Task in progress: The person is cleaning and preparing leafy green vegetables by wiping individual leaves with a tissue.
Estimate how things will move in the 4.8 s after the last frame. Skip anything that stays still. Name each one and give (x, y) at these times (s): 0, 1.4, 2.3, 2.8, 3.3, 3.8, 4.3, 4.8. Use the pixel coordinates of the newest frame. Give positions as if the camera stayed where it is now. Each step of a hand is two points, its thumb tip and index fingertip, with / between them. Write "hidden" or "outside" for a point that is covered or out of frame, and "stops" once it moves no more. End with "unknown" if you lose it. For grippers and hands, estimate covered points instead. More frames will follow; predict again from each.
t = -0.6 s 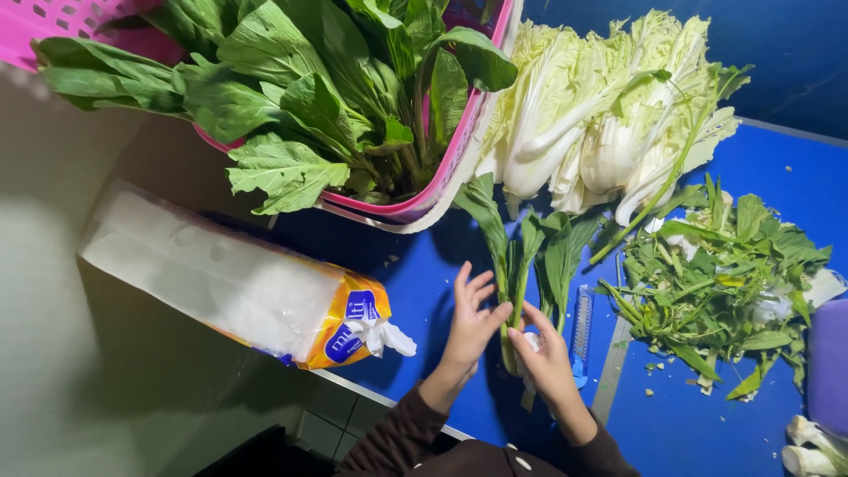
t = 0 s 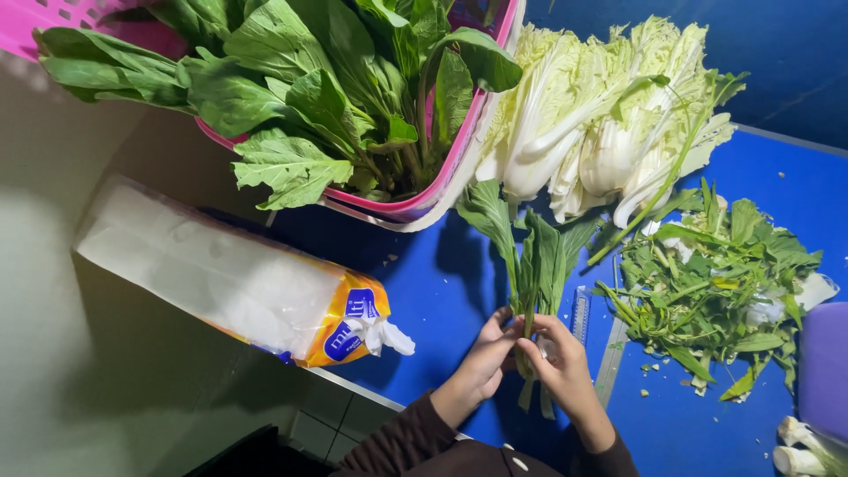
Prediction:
single green leaf with long stalk: (533, 281) (735, 369) (598, 187) (581, 184) (593, 178) (602, 176) (568, 169) (559, 167)
small bunch of leafy greens: (509, 265) (477, 258) (496, 228) stops
crumpled white tissue: (545, 347) (626, 394) (638, 311) (657, 300) (641, 294) (636, 268) (629, 277) (623, 282)
left hand: (521, 317)/(520, 309) (495, 298)/(493, 280) (631, 233)/(620, 234) (604, 209)/(586, 217) (626, 232)/(627, 240) (634, 249)/(630, 183) (618, 223)/(591, 168) (607, 217)/(580, 161)
right hand: (522, 340)/(524, 323) (651, 357)/(670, 341) (642, 282)/(689, 234) (654, 313)/(703, 304) (676, 301)/(659, 282) (621, 278)/(648, 259) (639, 290)/(626, 275) (640, 294)/(619, 275)

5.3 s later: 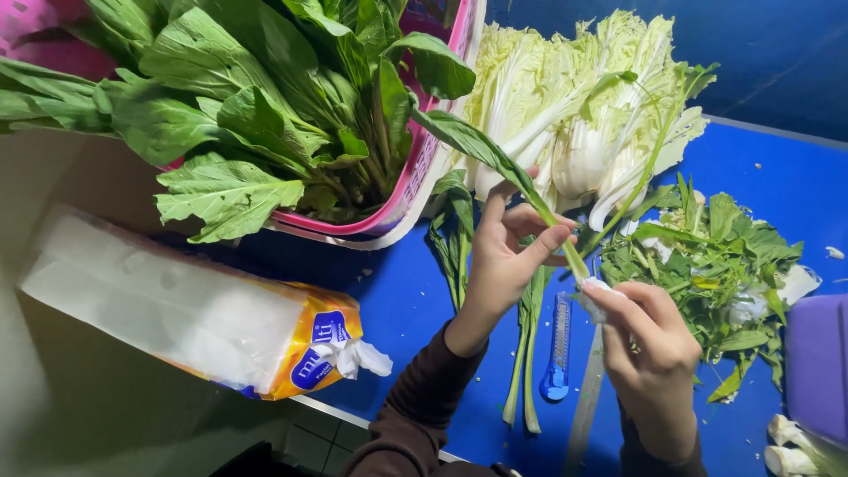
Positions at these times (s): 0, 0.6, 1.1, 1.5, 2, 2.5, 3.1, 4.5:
single green leaf with long stalk: (511, 175) (480, 178) (477, 180) (502, 175) (507, 172) (555, 177) (551, 174) (600, 198)
crumpled white tissue: (594, 297) (596, 298) (596, 287) (593, 285) (591, 283) (618, 277) (631, 276) (639, 289)
left hand: (565, 230)/(537, 169) (537, 220)/(503, 163) (545, 226)/(511, 168) (567, 237)/(538, 175) (568, 231)/(538, 171) (607, 259)/(586, 188) (603, 254)/(584, 186) (609, 278)/(612, 247)
right hand: (612, 309)/(589, 285) (623, 315)/(600, 281) (620, 304)/(601, 269) (611, 306)/(598, 276) (610, 300)/(596, 273) (604, 288)/(618, 257) (626, 309)/(660, 261) (633, 292)/(647, 270)

